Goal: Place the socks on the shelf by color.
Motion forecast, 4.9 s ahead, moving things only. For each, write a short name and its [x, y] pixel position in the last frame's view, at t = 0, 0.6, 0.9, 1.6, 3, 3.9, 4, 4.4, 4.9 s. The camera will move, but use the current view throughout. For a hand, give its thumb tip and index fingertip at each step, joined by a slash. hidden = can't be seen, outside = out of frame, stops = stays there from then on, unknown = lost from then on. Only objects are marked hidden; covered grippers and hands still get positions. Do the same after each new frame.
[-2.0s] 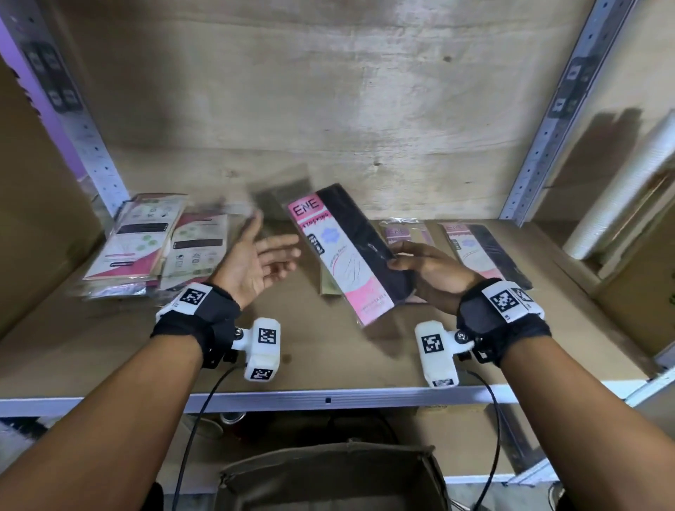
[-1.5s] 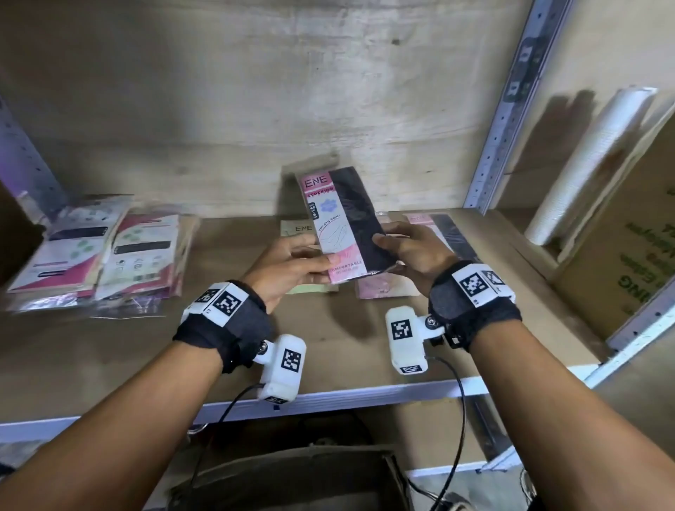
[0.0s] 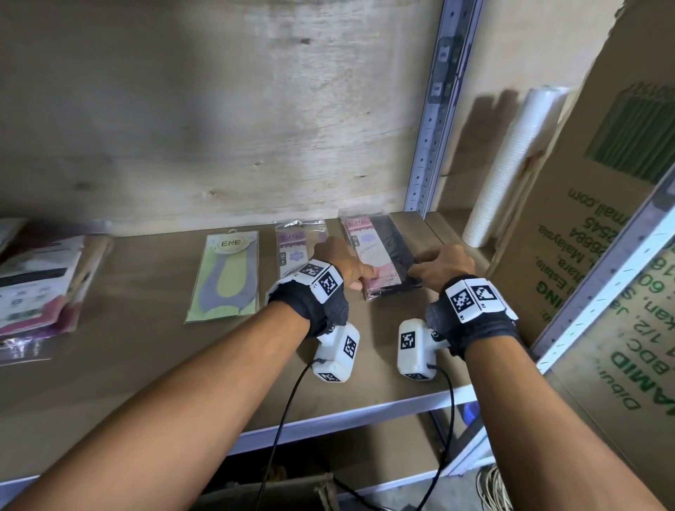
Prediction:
black stockings pack, pink label: [34, 284] [34, 284] [34, 284] [50, 290] [198, 330] [178, 319] [178, 319] [198, 277] [194, 277]
left hand: [381, 272]/[361, 263] [135, 246]/[138, 256] outside outside [120, 258]/[117, 262] [89, 264]/[102, 288] [92, 262]/[106, 285] [67, 242]/[129, 277] [188, 338]/[199, 322]
right hand: [412, 269]/[416, 259] [256, 278]/[259, 277] [115, 288]/[117, 291] [67, 306]/[74, 299] [231, 320]/[220, 306] [224, 311]/[224, 301] [225, 311]/[224, 300] [238, 283]/[240, 271] [221, 303]/[233, 283]

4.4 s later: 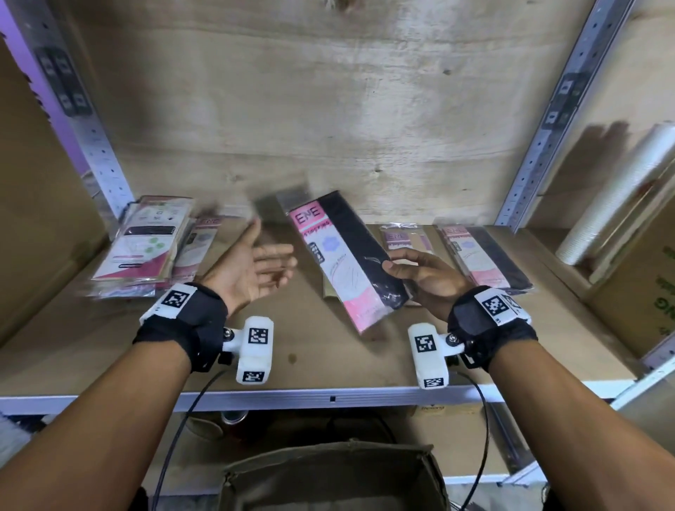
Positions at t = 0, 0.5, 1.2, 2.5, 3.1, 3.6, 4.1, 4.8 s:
black stockings pack, pink label: [346, 259] [346, 259] [390, 231] [487, 255] stops
beige stockings pack, pink label: [206, 249] [206, 249] [206, 249] [206, 249] [206, 249] [206, 249] [206, 249] [221, 257]
left hand: [265, 219]/[295, 252] [346, 305]/[348, 295] [377, 268]/[374, 262] [494, 280]/[466, 265] [433, 244]/[431, 244] [277, 233]/[282, 252] [163, 227]/[176, 243] [180, 235]/[190, 247]
right hand: [385, 267]/[381, 258] [370, 282]/[376, 267] [413, 258]/[417, 253] [517, 277]/[523, 268] [508, 250]/[517, 242] [374, 272]/[376, 273] [229, 254]/[238, 265] [242, 271]/[246, 273]

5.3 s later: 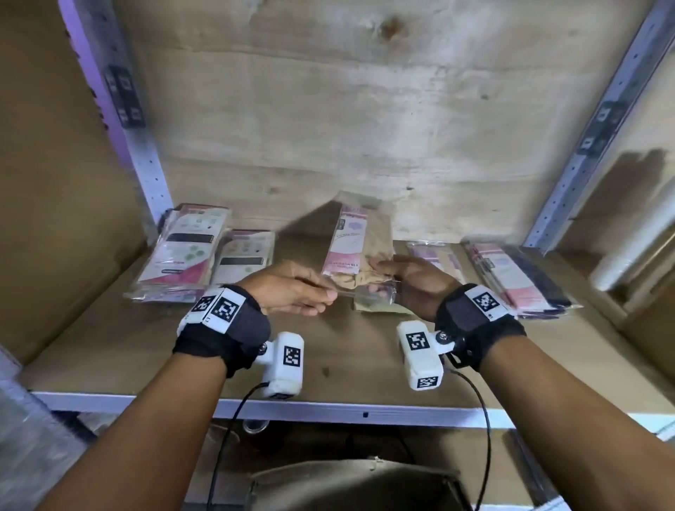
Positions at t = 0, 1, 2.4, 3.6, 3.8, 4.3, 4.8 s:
beige stockings pack, pink label: [359, 244] [399, 255] [343, 267] [313, 282] stops
beige stockings pack, purple label: [244, 260] [244, 260] [244, 260] [244, 260] [244, 260] [236, 264] [256, 240]
left hand: [335, 296]/[335, 293] [365, 272]/[375, 286] [331, 300]/[322, 295] [281, 277]/[267, 277] [237, 241]/[239, 245] [195, 240]/[199, 247] [215, 209]/[233, 232]
right hand: [372, 265]/[364, 265] [411, 288]/[410, 281] [354, 299]/[364, 286] [321, 293]/[341, 279] [301, 260]/[304, 258] [234, 288]/[264, 266] [279, 255]/[280, 252]

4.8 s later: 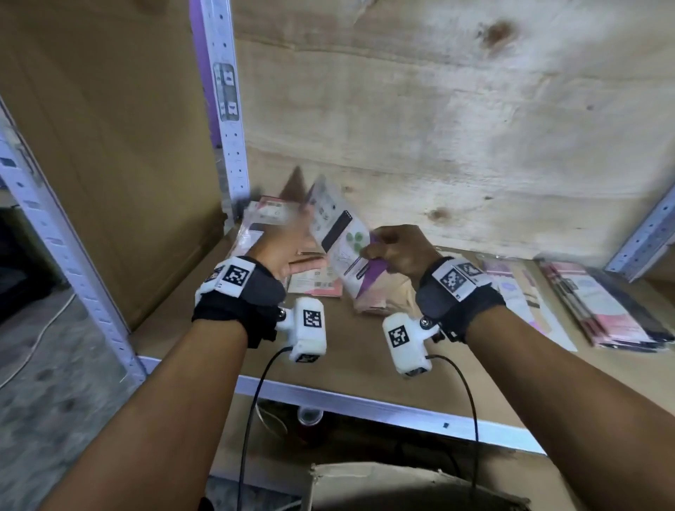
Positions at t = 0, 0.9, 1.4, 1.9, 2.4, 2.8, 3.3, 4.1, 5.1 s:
beige stockings pack, purple label: [344, 237] [453, 265] [469, 288] [449, 326] [469, 337] [476, 330] [501, 296] [537, 298] [529, 291]
left hand: [312, 203]/[321, 227] [415, 274]/[417, 270] [460, 307]/[450, 310] [390, 256]/[389, 264] [401, 248]/[389, 275] [411, 247]/[398, 275] [411, 231]/[438, 259] [518, 323]/[500, 308] [472, 284]/[469, 286]
right hand: [363, 254]/[365, 251] [486, 282]/[483, 292] [483, 299]/[493, 286] [485, 328]/[473, 307] [508, 342]/[497, 328] [519, 336]/[519, 328] [544, 311]/[549, 308] [557, 320]/[563, 302] [545, 293]/[538, 286]

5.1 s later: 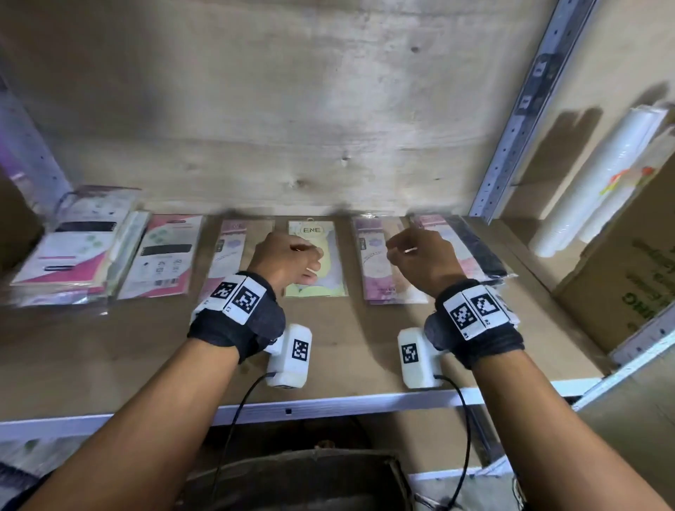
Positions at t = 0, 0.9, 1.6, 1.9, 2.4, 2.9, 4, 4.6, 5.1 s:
beige stockings pack, pink label: [162, 255] [156, 254] [160, 229] [193, 239] [296, 275] [307, 290] [289, 300] [262, 237] [239, 251]
left hand: [321, 254]/[319, 257] [72, 250]/[78, 255] [125, 203]/[136, 219] [175, 202]/[190, 221] [262, 233]/[270, 243] [254, 221]/[251, 220] [189, 208]/[222, 247] [242, 280]/[243, 272] [208, 276]/[214, 272]
right hand: [391, 252]/[387, 245] [163, 262]/[187, 256] [190, 230]/[190, 230] [233, 271]/[222, 248] [330, 272]/[329, 269] [341, 287]/[337, 277] [330, 294]/[328, 286] [291, 254]/[297, 249] [267, 260]/[275, 260]

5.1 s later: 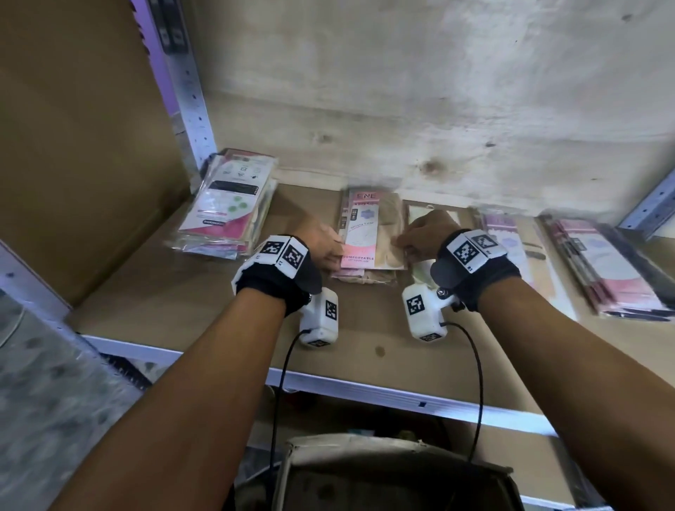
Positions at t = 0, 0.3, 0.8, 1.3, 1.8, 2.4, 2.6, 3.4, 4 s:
beige stockings pack, pink label: [230, 195] [230, 195] [230, 195] [230, 195] [235, 198] [339, 182] [382, 188] [443, 296] [479, 311]
left hand: [341, 251]/[344, 247] [343, 260]/[337, 257] [339, 254]/[331, 249] [199, 193]/[202, 198] [217, 206]/[217, 217] [300, 194]/[296, 196] [345, 188]/[336, 195] [401, 200]/[381, 196] [415, 216]/[406, 247]
right hand: [395, 243]/[401, 245] [384, 245]/[397, 246] [383, 248]/[401, 246] [295, 215]/[296, 214] [244, 224]/[258, 227] [390, 161]/[377, 159] [454, 142]/[444, 163] [480, 299]/[468, 288] [535, 312]/[534, 305]

